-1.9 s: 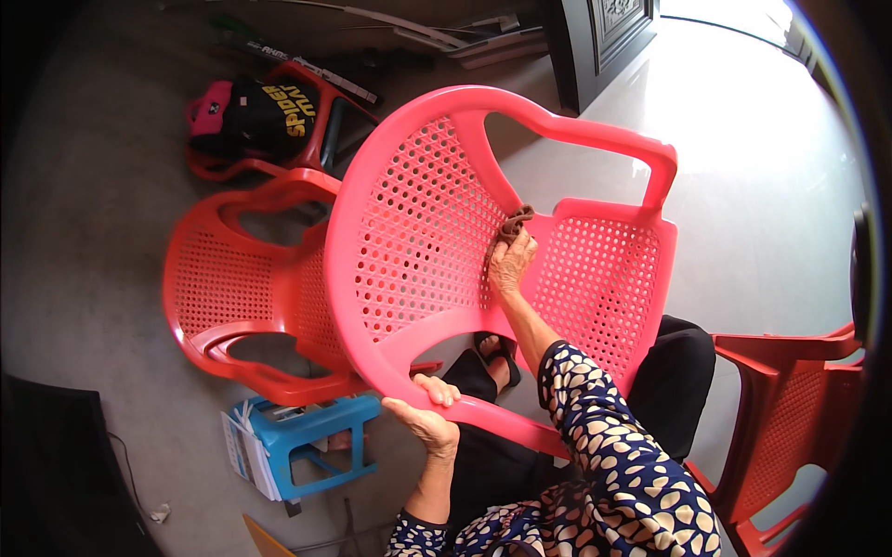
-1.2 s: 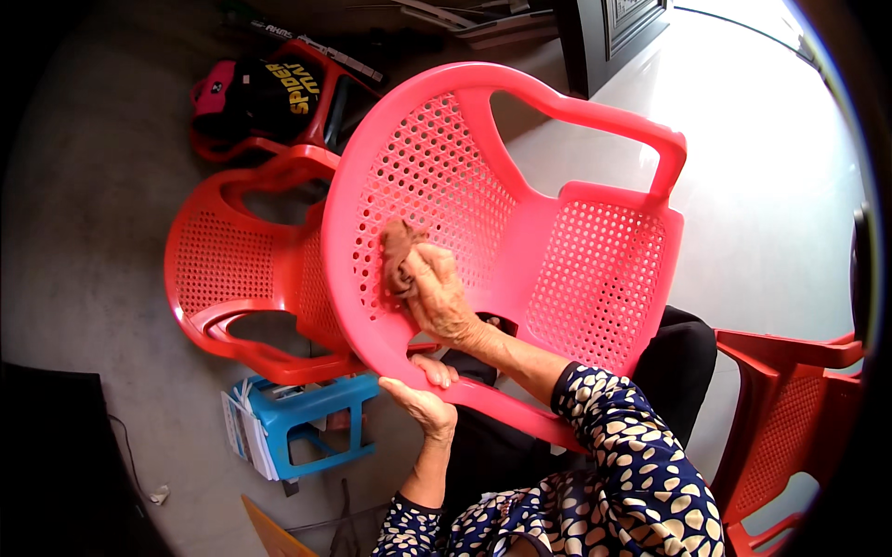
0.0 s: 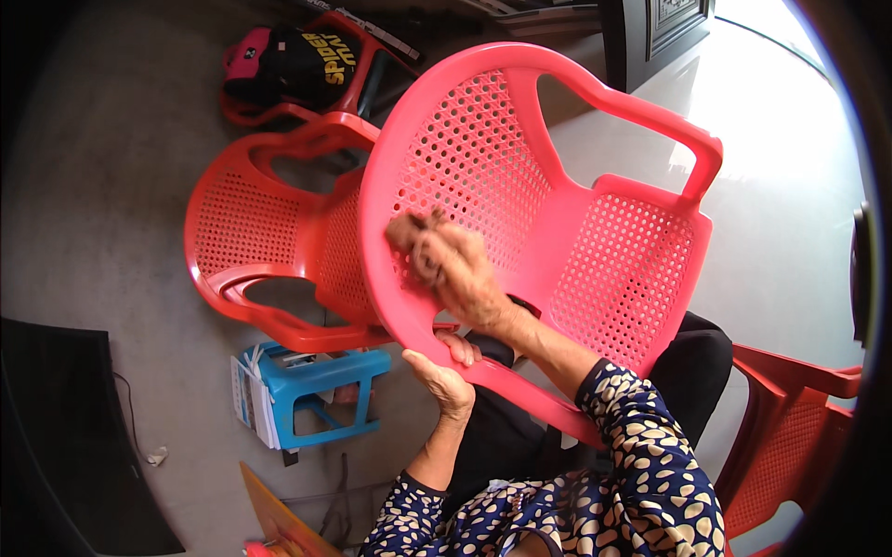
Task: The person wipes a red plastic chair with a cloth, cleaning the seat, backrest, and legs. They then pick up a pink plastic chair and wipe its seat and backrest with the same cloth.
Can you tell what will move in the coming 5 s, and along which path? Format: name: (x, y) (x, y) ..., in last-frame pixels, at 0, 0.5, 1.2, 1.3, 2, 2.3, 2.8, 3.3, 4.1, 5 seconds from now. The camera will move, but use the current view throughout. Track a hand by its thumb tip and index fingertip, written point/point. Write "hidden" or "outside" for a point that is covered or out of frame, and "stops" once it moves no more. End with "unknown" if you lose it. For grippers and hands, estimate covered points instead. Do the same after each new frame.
brown cloth: (413, 240) (428, 238) (443, 107) (475, 78) (556, 194) (491, 192) (527, 173) (561, 303) (531, 350) (579, 295)
left hand: (394, 355)/(445, 330) (393, 351)/(449, 344) (396, 360)/(453, 359) (394, 360)/(452, 361) (397, 360)/(453, 361) (393, 358)/(449, 359) (397, 362)/(453, 361) (423, 354)/(390, 340) (484, 362)/(468, 360) (611, 408)/(615, 359)
right hand: (439, 274)/(427, 238) (456, 264)/(437, 240) (474, 131)/(464, 98) (499, 103)/(495, 69) (543, 199)/(563, 194) (478, 219)/(484, 194) (510, 205)/(522, 171) (575, 272)/(556, 278) (592, 268)/(579, 256) (559, 279)/(548, 252)

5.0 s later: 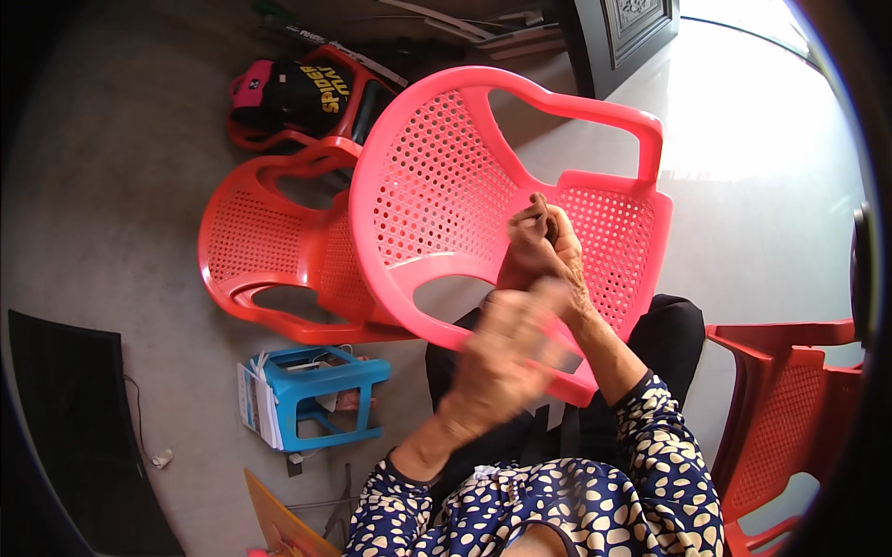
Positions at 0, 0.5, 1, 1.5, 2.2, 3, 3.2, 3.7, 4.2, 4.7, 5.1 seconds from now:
brown cloth: (530, 258) (556, 309) (490, 306) (402, 201) (406, 146) (454, 98) (509, 137) (389, 173) (500, 196) (524, 224) (486, 251)
left hand: (562, 344)/(554, 295) (518, 306)/(508, 312) (429, 285)/(447, 288) (346, 273)/(337, 256) (376, 262)/(379, 256) (378, 266)/(383, 265) (377, 262)/(382, 261) (372, 260)/(378, 257) (365, 264)/(370, 261) (366, 262)/(373, 261) (369, 256)/(378, 255)
right hand: (509, 245)/(498, 225) (551, 219)/(524, 217) (545, 257)/(492, 241) (412, 255)/(408, 214) (412, 181)/(398, 146) (449, 126)/(462, 94) (492, 151)/(519, 134) (406, 209)/(394, 172) (490, 215)/(506, 187) (524, 250)/(530, 220) (479, 267)/(486, 240)

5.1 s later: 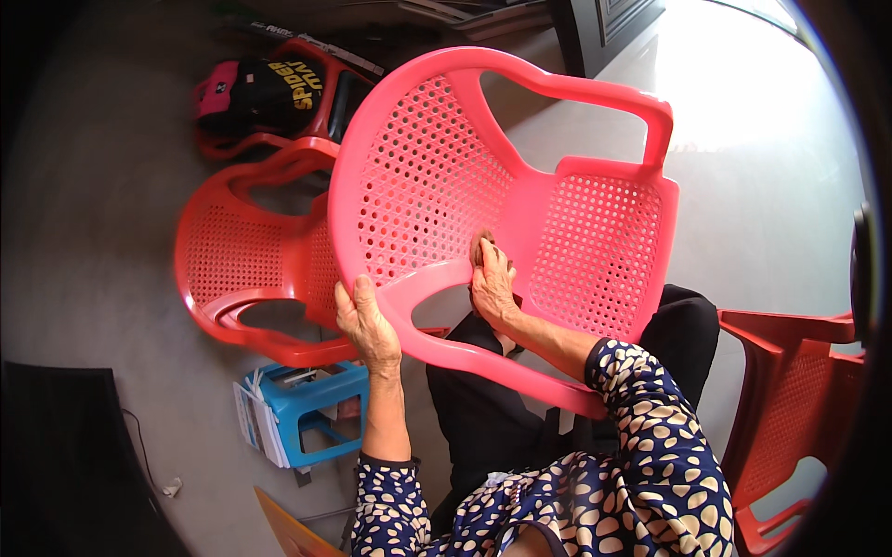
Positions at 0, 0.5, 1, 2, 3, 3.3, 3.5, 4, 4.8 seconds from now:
pink plastic armchair: (505, 226) (502, 238) (498, 234) (507, 218) (509, 224) (510, 226) (509, 226) (519, 221) (568, 115)
brown cloth: (482, 249) (393, 310) (377, 318) (580, 82) (631, 187) (578, 264) (568, 299) (662, 105) (748, 144)
left hand: (357, 275)/(367, 271) (345, 269)/(385, 257) (320, 298)/(375, 264) (381, 311)/(358, 283) (377, 304)/(353, 276) (379, 295)/(357, 269) (378, 293)/(358, 270) (378, 294)/(355, 269) (361, 148)/(354, 130)
right hand: (476, 267)/(482, 237) (423, 351)/(393, 326) (398, 332)/(363, 308) (543, 87)/(534, 57) (632, 214)/(634, 184) (585, 293)/(575, 274) (586, 314)/(572, 303) (656, 114)/(653, 92) (737, 138)/(747, 127)

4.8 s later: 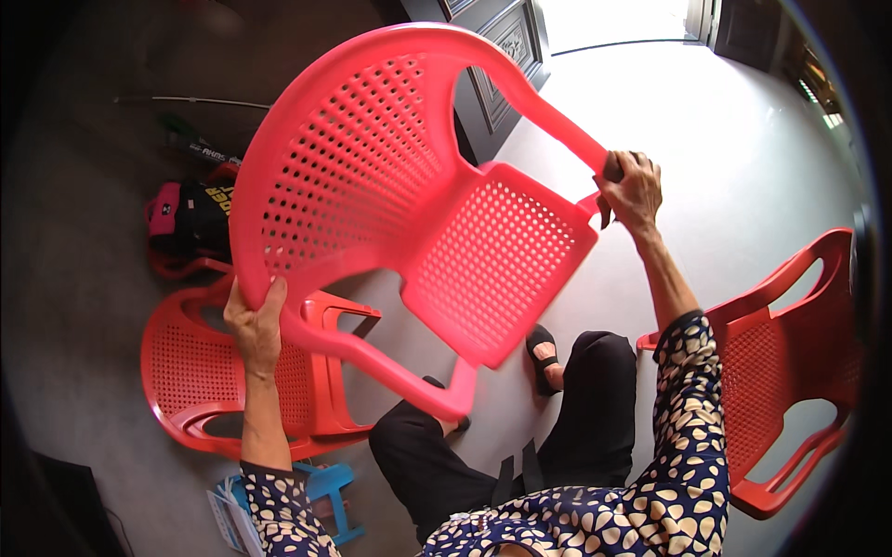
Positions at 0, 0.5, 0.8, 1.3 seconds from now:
pink plastic armchair: (425, 226) (445, 260) (433, 312) (416, 346)
brown cloth: (609, 181) (542, 358) (549, 391) (439, 409)
left hand: (277, 282)/(270, 268) (266, 301)/(277, 285) (331, 389)/(342, 357) (365, 452)/(364, 420)
right hand: (596, 181)/(605, 166) (534, 350)/(539, 344) (535, 382)/(534, 372) (448, 411)/(430, 393)

